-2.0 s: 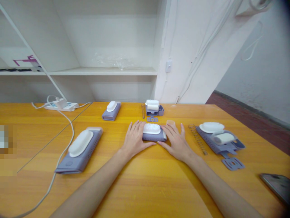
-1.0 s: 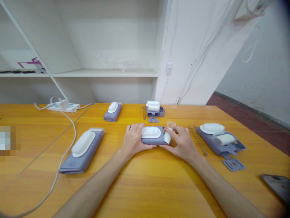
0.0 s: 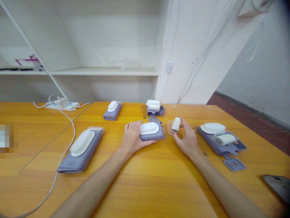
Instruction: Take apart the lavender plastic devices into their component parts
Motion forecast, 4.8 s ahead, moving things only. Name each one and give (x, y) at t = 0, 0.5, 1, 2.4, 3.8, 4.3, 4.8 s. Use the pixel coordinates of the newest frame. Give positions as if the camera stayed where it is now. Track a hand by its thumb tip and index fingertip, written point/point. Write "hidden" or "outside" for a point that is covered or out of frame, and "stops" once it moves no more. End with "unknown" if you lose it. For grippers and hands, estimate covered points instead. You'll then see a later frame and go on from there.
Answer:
lavender plastic device body: (151, 133) (151, 134) (152, 136) (152, 143) (150, 133) (148, 131) (153, 132)
white lint roller: (176, 124) (170, 128) stops
white oval brush: (149, 128) (149, 128) (150, 130) (146, 138) (146, 148) (155, 169) (155, 169)
left hand: (154, 141)/(143, 122) (154, 141)/(143, 122) (155, 144)/(145, 124) (151, 140)/(148, 129) (140, 130)/(142, 124) (142, 125)/(138, 119) (146, 129)/(145, 125)
right hand: (176, 131)/(179, 118) (170, 133)/(170, 125) (163, 143)/(167, 124) (156, 151)/(154, 135) (155, 144)/(160, 127) (161, 141)/(163, 126) (163, 137)/(173, 122)

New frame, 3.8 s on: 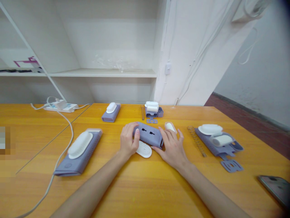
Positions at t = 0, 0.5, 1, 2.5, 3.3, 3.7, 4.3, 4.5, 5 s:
lavender plastic device body: (148, 134) (146, 133) (151, 134) (143, 130) (145, 132) (149, 130) stops
white oval brush: (144, 150) (152, 170) stops
left hand: (138, 131)/(140, 126) (140, 126)/(136, 121) (144, 131)/(143, 127) (147, 138)/(146, 131) (147, 139)/(146, 131) (147, 135)/(139, 118) (147, 135)/(136, 117) (146, 134)/(137, 116) (145, 133)/(137, 118)
right hand: (153, 145)/(159, 129) (159, 143)/(160, 128) (161, 139)/(171, 124) (157, 144)/(155, 128) (157, 145)/(156, 133) (159, 143)/(159, 132) (159, 141)/(160, 131) stops

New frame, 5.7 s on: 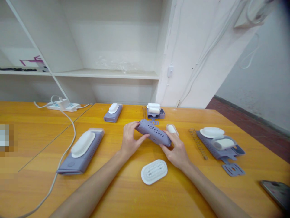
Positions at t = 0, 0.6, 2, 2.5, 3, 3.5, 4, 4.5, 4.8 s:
lavender plastic device body: (152, 132) (151, 135) (135, 124) (129, 122) (142, 132) (142, 133) (141, 129) stops
lavender hollow end cap: (167, 142) (167, 143) (167, 138) (179, 133) (178, 132) (178, 134) (167, 137) (160, 143) (159, 143)
metal coil spring: hidden hidden (155, 131) (177, 116) (183, 117) (173, 124) (152, 144) (149, 163) (147, 161)
flat lavender slotted plate: hidden hidden hidden (175, 102) (188, 107) (175, 127) (138, 152) (142, 180) (141, 178)
left hand: (147, 135)/(140, 124) (150, 140)/(141, 127) (132, 121)/(125, 120) (123, 119)/(120, 121) (139, 126)/(131, 121) (138, 125)/(133, 124) (151, 141)/(148, 128) (153, 147)/(159, 144) (154, 146)/(156, 143)
right hand: (163, 143)/(162, 131) (165, 145)/(162, 135) (166, 141)/(169, 128) (176, 133)/(187, 126) (174, 134)/(187, 130) (172, 135)/(183, 127) (168, 142)/(169, 132) (162, 146)/(160, 137) (160, 147)/(159, 139)

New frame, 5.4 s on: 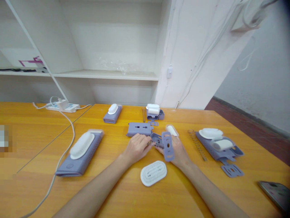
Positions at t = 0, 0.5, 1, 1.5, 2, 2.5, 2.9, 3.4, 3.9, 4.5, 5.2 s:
lavender plastic device body: (139, 130) (139, 130) (139, 130) (139, 130) (139, 130) (139, 130) (141, 129) (142, 130) (151, 133) (168, 123) (193, 119)
metal coil spring: (158, 145) (162, 141) (160, 141) (148, 138) (149, 147) (148, 155) stops
flat lavender slotted plate: (168, 147) (178, 143) (179, 140) (169, 137) (160, 134) stops
left hand: (151, 143)/(151, 142) (151, 142)/(151, 137) (147, 141)/(147, 142) (141, 134)/(142, 132) (144, 138)/(143, 133) (146, 142)/(146, 136) (144, 131)/(137, 123) (146, 136)/(136, 121) (153, 145)/(143, 127) (150, 139)/(144, 126) unknown
right hand: (158, 146)/(161, 134) (169, 143)/(171, 136) (179, 142)/(172, 143) (172, 138)/(178, 126) (169, 140)/(171, 128) (170, 138)/(169, 134) (170, 138)/(169, 135) (170, 138)/(169, 135) (162, 148)/(170, 131) (170, 135)/(174, 125) (191, 117)/(197, 116)

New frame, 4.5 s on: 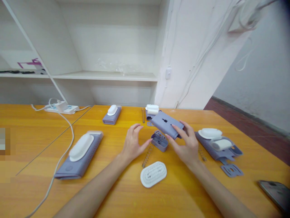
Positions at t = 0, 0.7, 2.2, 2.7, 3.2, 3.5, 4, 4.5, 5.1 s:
lavender plastic device body: (167, 124) (192, 119) hidden (186, 115) stops
white lint roller: (170, 132) (170, 132) (170, 132) (168, 128) (172, 126) (186, 116) (193, 114) stops
metal coil spring: (148, 156) (148, 156) (148, 156) (147, 158) (147, 155) (147, 154) (147, 154) (147, 154) (147, 146)
clear plastic roller cover: (172, 134) (172, 134) (172, 134) (172, 131) (172, 129) (186, 118) (193, 115) stops
right hand: (169, 135)/(173, 126) (190, 117)/(196, 117) unknown

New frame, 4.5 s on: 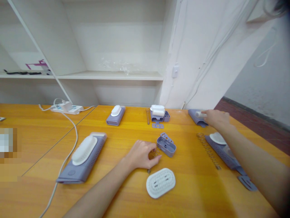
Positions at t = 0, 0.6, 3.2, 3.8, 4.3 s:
white oval brush: (161, 183) (161, 183) (194, 108) (198, 109) (198, 109)
metal coil spring: (154, 159) (154, 150) (153, 134) (152, 125) (170, 120)
left hand: (159, 157)/(154, 154) (156, 152)/(155, 152) (151, 140)/(150, 140) (150, 135)/(147, 134) (155, 143)/(152, 136)
right hand: (205, 115)/(203, 113) (169, 162)/(166, 155) (195, 108)/(198, 108) (161, 113)/(161, 111) (167, 114)/(176, 105)

